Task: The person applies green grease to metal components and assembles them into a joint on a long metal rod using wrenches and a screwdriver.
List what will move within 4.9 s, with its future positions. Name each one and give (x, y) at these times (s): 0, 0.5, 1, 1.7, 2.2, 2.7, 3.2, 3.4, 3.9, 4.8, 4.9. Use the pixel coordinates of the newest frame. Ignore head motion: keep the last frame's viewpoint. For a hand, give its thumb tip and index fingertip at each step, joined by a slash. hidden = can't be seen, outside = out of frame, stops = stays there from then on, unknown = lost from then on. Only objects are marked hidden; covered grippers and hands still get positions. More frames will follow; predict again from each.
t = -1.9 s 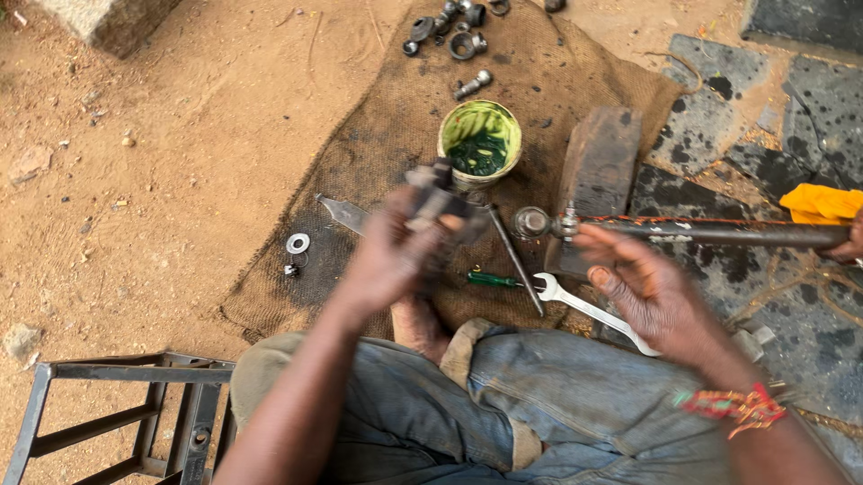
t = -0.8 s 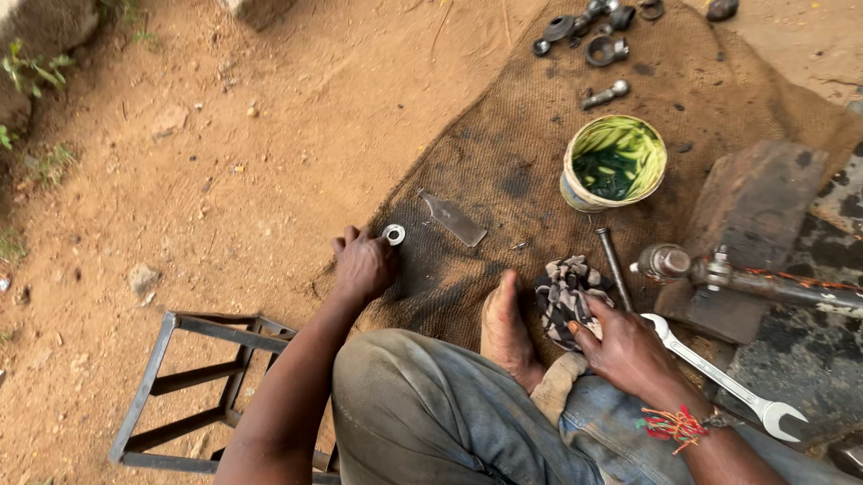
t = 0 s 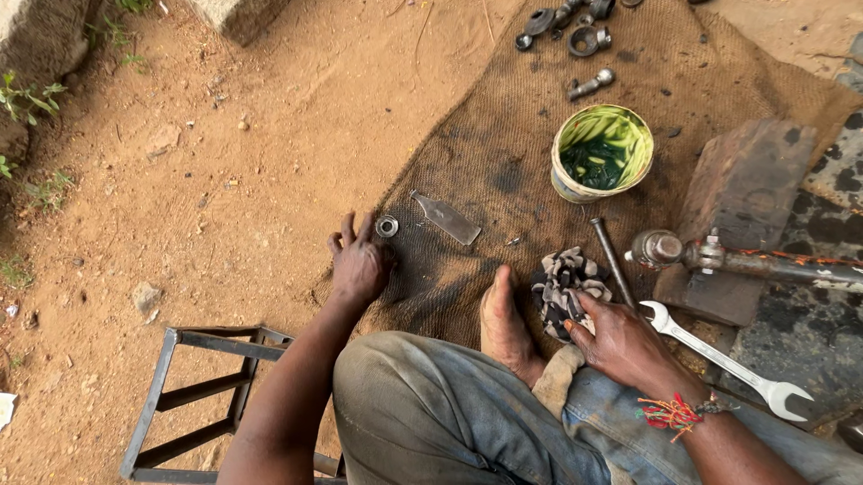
striped greasy rag: (570, 291) (568, 291) (554, 294) (595, 310) (580, 306) (617, 289) stops
thin wire retaining ring: hidden hidden hidden hidden hidden hidden (580, 165) (581, 162) (583, 161) (576, 145) (577, 145)
long orange metal rod with ball joint: (782, 268) (782, 268) (782, 268) (782, 268) (782, 268) (782, 268) outside outside outside outside outside
left hand: (385, 253)/(375, 265) (384, 256)/(376, 245) (462, 264)/(459, 259) (551, 287)/(542, 292) (544, 259)/(546, 256) (570, 192)/(563, 193) (573, 166)/(567, 169) (574, 166)/(568, 170) (578, 166)/(572, 170) (563, 150)/(560, 154) (563, 151)/(560, 152)
right hand: (569, 329)/(576, 299) (564, 323)/(572, 300) (563, 303)/(558, 278) (591, 263)/(580, 250) (551, 275)/(538, 261) (641, 287)/(643, 266) (664, 324)/(680, 278) (664, 319)/(675, 277) (659, 337)/(670, 285) (638, 307)/(669, 249) (637, 304)/(668, 249)

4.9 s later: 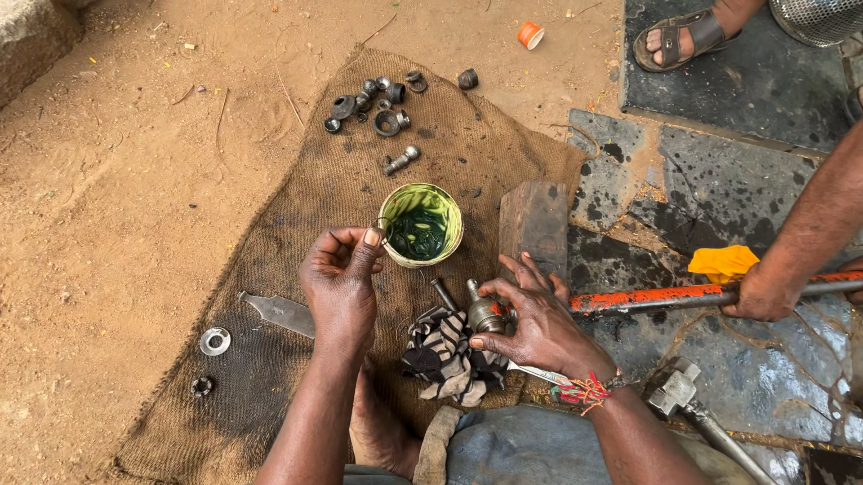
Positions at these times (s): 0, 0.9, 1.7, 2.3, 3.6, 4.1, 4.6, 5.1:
thin wire retaining ring: (386, 226) (344, 223) (429, 254) (452, 268) (425, 251) (430, 251) (443, 271) (454, 289)
long orange metal rod with ball joint: (681, 295) (655, 302) (798, 280) (798, 280) (786, 269) (696, 290) stops
left hand: (375, 234)/(373, 235) (340, 228)/(338, 233) (427, 265)/(423, 262) (443, 276)/(438, 274) (414, 260)/(410, 257) (428, 256)/(422, 257) (445, 286)/(445, 283) (447, 293)/(442, 295)
right hand: (472, 351)/(480, 294) (478, 357)/(491, 300) (532, 296)/(553, 276) (526, 284)/(537, 267) (491, 325)/(481, 312) (517, 307)/(503, 289) (607, 252)/(583, 242) (644, 248)/(618, 231)

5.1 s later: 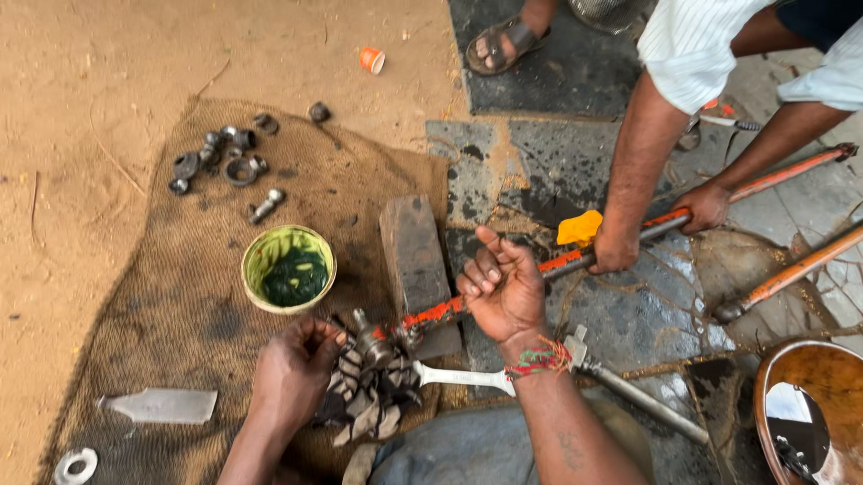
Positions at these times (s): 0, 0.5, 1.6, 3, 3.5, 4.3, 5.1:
thin wire retaining ring: (345, 333) (328, 327) (326, 306) (391, 342) (389, 339) (385, 334) (384, 333)
long orange metal rod with ball joint: (627, 241) (561, 266) (649, 234) (550, 253) stops
left hand: (338, 340)/(335, 343) (321, 330)/(314, 336) (321, 314)/(315, 323) (391, 350)/(389, 341) (379, 360)/(377, 358) (378, 347)/(372, 345) (381, 346)/(373, 360)
right hand: (509, 244)/(482, 234) (403, 376)/(395, 356) (400, 357)/(388, 338) (397, 353)/(397, 342) (402, 339)/(405, 330) (395, 336)/(400, 325) (392, 336)/(394, 328)

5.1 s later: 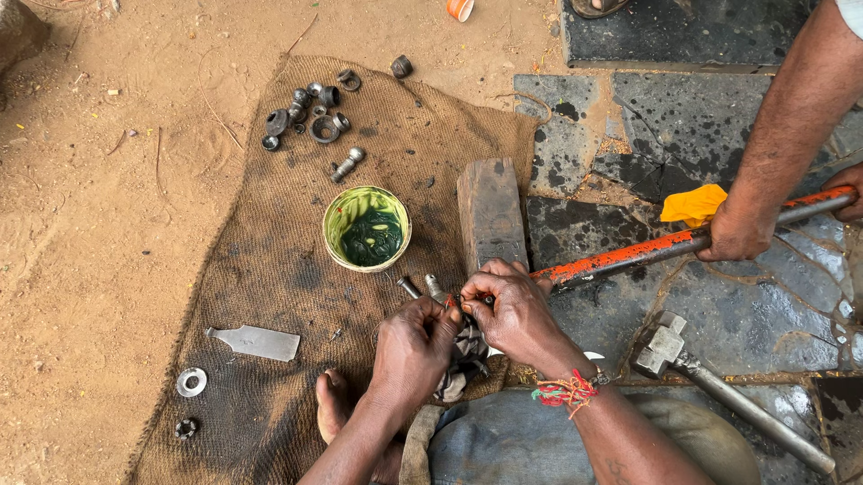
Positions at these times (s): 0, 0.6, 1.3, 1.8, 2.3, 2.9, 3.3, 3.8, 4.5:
thin wire retaining ring: (457, 304) (451, 316) (445, 310) (442, 321) stops
long orange metal rod with ball joint: (667, 245) (667, 245) (656, 248) (657, 265) (655, 269) (649, 272) (648, 271) (646, 270) (661, 264)
left hand: (453, 318)/(444, 330) (447, 329)/(445, 348) (441, 322)/(428, 294) (439, 330)/(433, 300) (440, 330)/(436, 300) (431, 340)/(429, 298) (431, 341)/(433, 297) (431, 343)/(429, 294) (428, 348)/(425, 291)
right hand: (465, 308)/(468, 301) (458, 309)/(463, 306) (454, 309)/(465, 288) (470, 337)/(483, 319) (458, 338)/(451, 329) (458, 339)/(450, 331) (457, 341)/(450, 330) (464, 334)/(451, 333) (460, 328)/(444, 335)

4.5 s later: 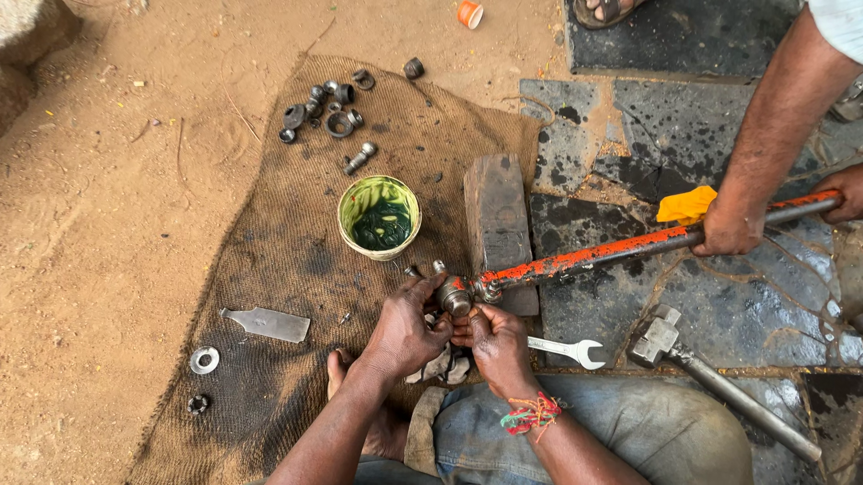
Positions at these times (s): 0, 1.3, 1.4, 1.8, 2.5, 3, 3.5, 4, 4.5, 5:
striped greasy rag: (442, 364) (442, 364) (442, 364) (442, 364) (442, 364) (442, 364) (455, 375) (469, 387) (440, 377) (440, 377)
long orange metal rod with ball joint: (661, 240) (666, 228) (668, 229) (679, 234) (677, 238) (642, 243) (554, 274) (602, 268) (612, 267) (652, 254)
left hand: (442, 324)/(439, 271) (451, 309)/(440, 270) (454, 308)/(446, 270) (443, 305)/(436, 296) (445, 312)/(438, 301) (451, 304)/(451, 274) (464, 307)/(463, 308) (451, 308)/(454, 304) (466, 322)/(447, 307) (455, 314)/(458, 291)
right hand: (470, 310)/(455, 316) (461, 304)/(452, 320) (461, 305)/(451, 319) (462, 310)/(455, 318) (461, 318)/(455, 310) (480, 330)/(480, 337) (442, 377)/(451, 367) (472, 388)/(500, 390) (430, 346)/(430, 338) (512, 376)/(510, 361)

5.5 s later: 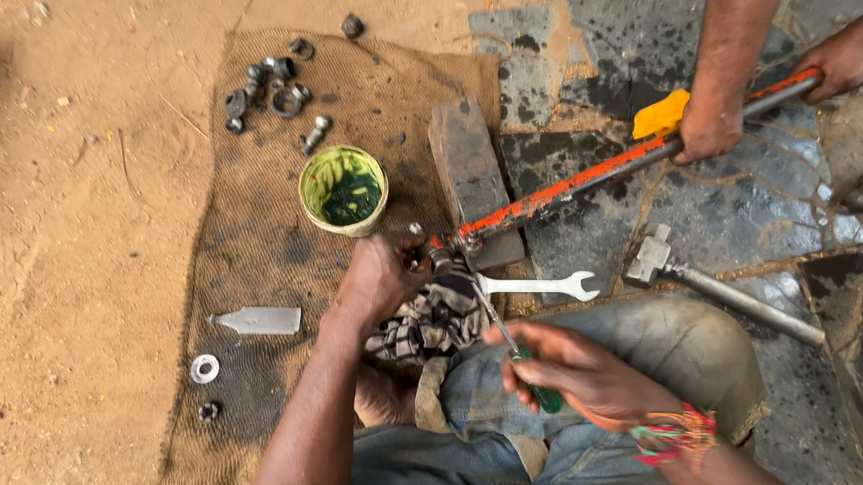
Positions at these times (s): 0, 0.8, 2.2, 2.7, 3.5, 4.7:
green-handled screwdriver: (515, 350) (478, 279) (481, 271) (482, 275) (507, 282) (398, 339)
long orange metal rod with ball joint: (634, 159) (632, 149) (705, 128) (672, 132) (628, 152) (576, 170)
left hand: (425, 263)/(423, 237) (420, 262)/(422, 244) (420, 263)/(419, 239) (419, 264)/(416, 237) (419, 276)/(419, 241) (390, 314)/(391, 307)
right hand: (524, 366)/(491, 342) (488, 284)/(472, 278) (470, 270)/(467, 275) (476, 276)/(472, 275) (469, 278)/(469, 279) (513, 280)/(507, 283)

